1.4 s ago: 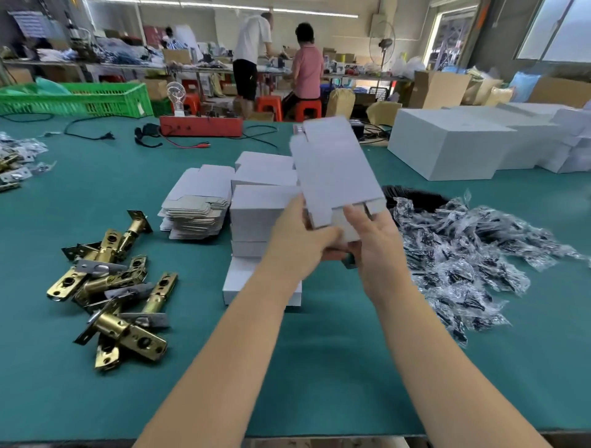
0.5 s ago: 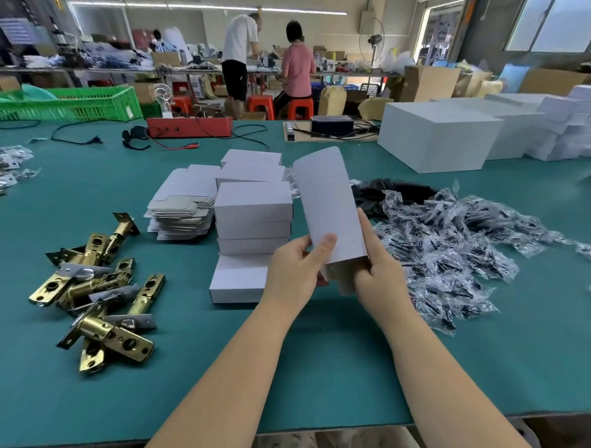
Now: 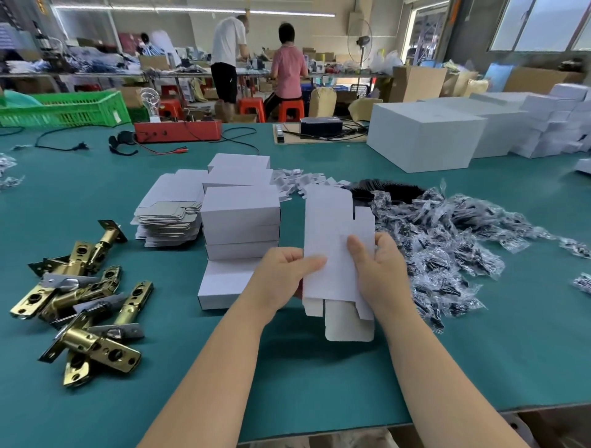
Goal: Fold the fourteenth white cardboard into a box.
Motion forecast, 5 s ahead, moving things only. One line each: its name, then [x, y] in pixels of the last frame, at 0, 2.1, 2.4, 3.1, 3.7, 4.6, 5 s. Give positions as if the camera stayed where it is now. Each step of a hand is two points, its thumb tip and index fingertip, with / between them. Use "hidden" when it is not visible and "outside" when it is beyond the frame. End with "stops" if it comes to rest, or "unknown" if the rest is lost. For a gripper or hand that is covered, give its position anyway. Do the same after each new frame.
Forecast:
white cardboard box: [336, 259] [385, 296] [344, 247] [336, 234] stops
left hand: [324, 254]/[321, 277] [328, 246]/[343, 232] [293, 223]/[295, 209] [286, 211]/[290, 207] [289, 227]/[282, 205] [271, 214]/[283, 196] [308, 226]/[285, 193]

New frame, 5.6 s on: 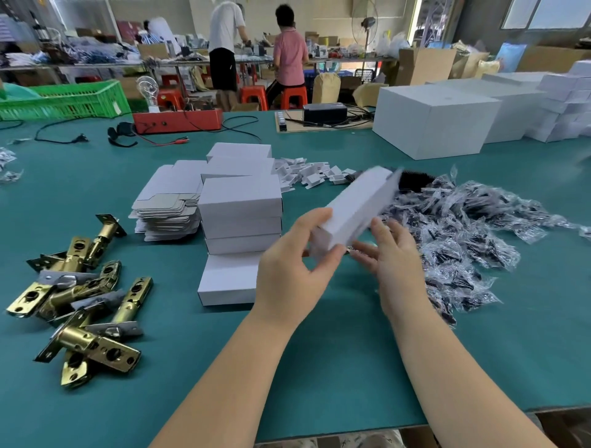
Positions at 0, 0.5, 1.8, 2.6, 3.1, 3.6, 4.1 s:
white cardboard box: [356, 211] [335, 237] [351, 254] [349, 261] [349, 268] [342, 265] [342, 265]
golden lock latch: [36, 295] [36, 295] [36, 295] [36, 295] [36, 295] [64, 284] [89, 274]
left hand: [340, 244]/[331, 209] [325, 231]/[308, 196] [327, 234]/[322, 219] [323, 248]/[332, 238] [340, 252]/[332, 236] [77, 223]/[66, 212] [73, 251]/[94, 252]
right hand: [374, 217]/[377, 215] [339, 253]/[336, 220] [387, 223]/[381, 197] [380, 233]/[364, 213] [359, 246]/[350, 237] [366, 237]/[359, 235] [364, 236]/[359, 234]

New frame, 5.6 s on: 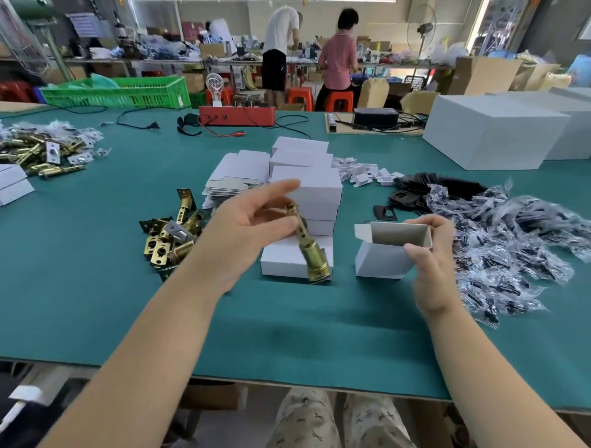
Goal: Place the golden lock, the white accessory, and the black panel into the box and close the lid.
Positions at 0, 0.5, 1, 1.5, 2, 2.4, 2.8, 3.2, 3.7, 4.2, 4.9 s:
white cardboard box: [386, 252] [378, 247] [388, 247] [384, 246] [386, 239] [385, 230] [386, 222] [388, 220] [384, 223] [383, 236] [377, 236]
golden lock latch: [311, 249] [389, 189] [391, 186] hidden hidden hidden hidden hidden hidden hidden hidden
white plastic accessory: hidden hidden hidden hidden hidden hidden hidden hidden [359, 186] [396, 185] [400, 200]
left hand: [296, 224]/[304, 183] [372, 153]/[366, 136] [390, 181]/[389, 166] [381, 216]/[377, 206] [377, 213]/[375, 224] [373, 216]/[374, 222] [381, 213]/[382, 222] [381, 212]/[382, 221] [386, 224]/[378, 218] [383, 226]/[377, 221] [378, 227]/[370, 224]
right hand: [407, 245]/[414, 224] [375, 242]/[401, 211] [380, 242]/[404, 212] [406, 224]/[395, 216] [407, 206]/[399, 210] [352, 195]/[355, 183] [348, 194]/[351, 183] [348, 191]/[351, 173] [357, 185]/[359, 183] [398, 177]/[399, 156] [389, 204]/[391, 195]

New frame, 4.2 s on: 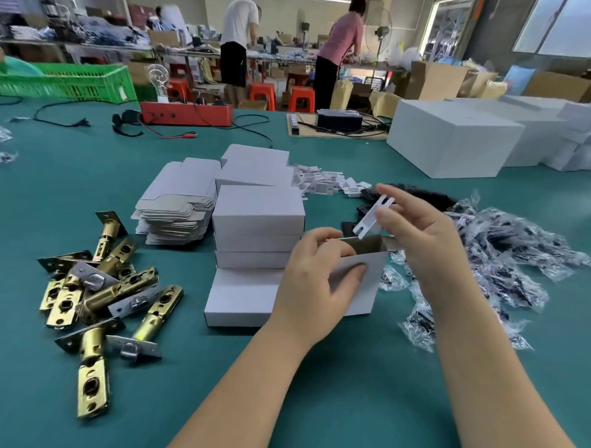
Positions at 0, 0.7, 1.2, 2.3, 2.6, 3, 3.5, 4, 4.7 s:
white cardboard box: [358, 277] [352, 278] [353, 280] [352, 276] [350, 274] [353, 272] [353, 295] stops
white plastic accessory: [372, 217] [377, 235] hidden hidden hidden hidden hidden hidden hidden
black metal plate: hidden hidden hidden [398, 233] [401, 233] [391, 207] [375, 217] [360, 227] [363, 233]
left hand: [358, 264]/[350, 257] [352, 267]/[342, 262] [348, 269]/[333, 270] [340, 262]/[332, 263] [337, 259]/[335, 253] [344, 253]/[349, 246] [349, 258]/[353, 247] [356, 260]/[344, 246] [359, 263]/[344, 248]
right hand: [374, 208]/[375, 182] [364, 238]/[367, 229] [365, 253]/[357, 253] [412, 233]/[395, 230] [407, 232]/[420, 218] [405, 192]/[423, 187] [394, 194]/[399, 191] [379, 210]/[374, 205] [368, 214]/[362, 205]

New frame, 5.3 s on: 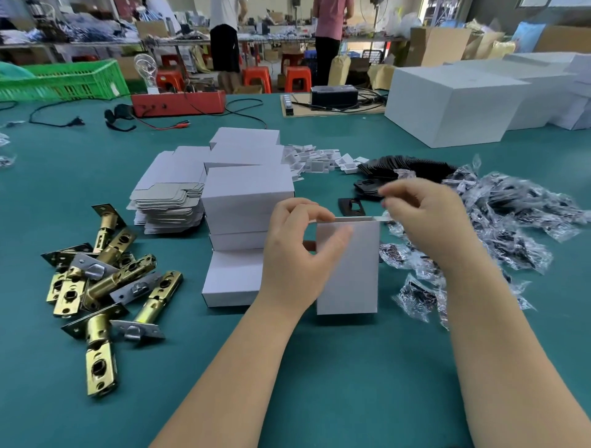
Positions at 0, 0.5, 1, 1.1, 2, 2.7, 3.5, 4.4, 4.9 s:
small clear bag of screws: [395, 256] [395, 231] [395, 210] [406, 192] [362, 230] hidden hidden hidden hidden
left hand: [346, 224]/[335, 215] [337, 233]/[340, 245] [327, 231]/[334, 234] [327, 233]/[333, 237] [354, 248]/[336, 250] [302, 231]/[317, 206] [324, 227]/[345, 215] [331, 221]/[342, 214] [340, 213]/[345, 211]
right hand: [386, 197]/[374, 190] [391, 257]/[390, 256] [388, 213]/[379, 210] [397, 193]/[394, 184] [361, 223]/[350, 225] [377, 195]/[376, 198] [354, 219]/[359, 214] [354, 221]/[342, 215] [358, 221]/[346, 213]

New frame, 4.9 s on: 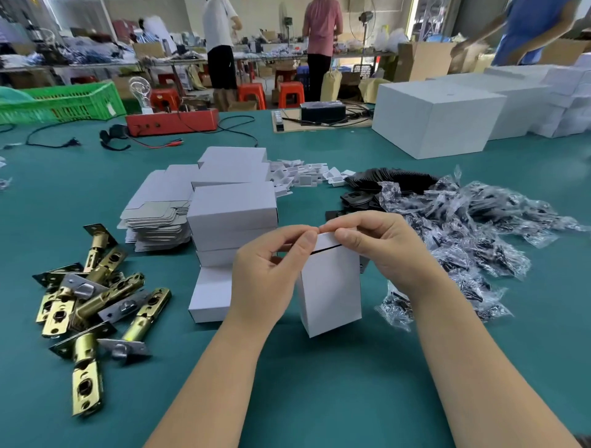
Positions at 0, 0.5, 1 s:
white cardboard box: [331, 286] [333, 293] [269, 293]
left hand: [317, 229]/[322, 228] [332, 271]/[335, 254] [246, 287]/[235, 260]
right hand: [336, 236]/[325, 228] [333, 279]/[325, 236] [282, 306]/[286, 269]

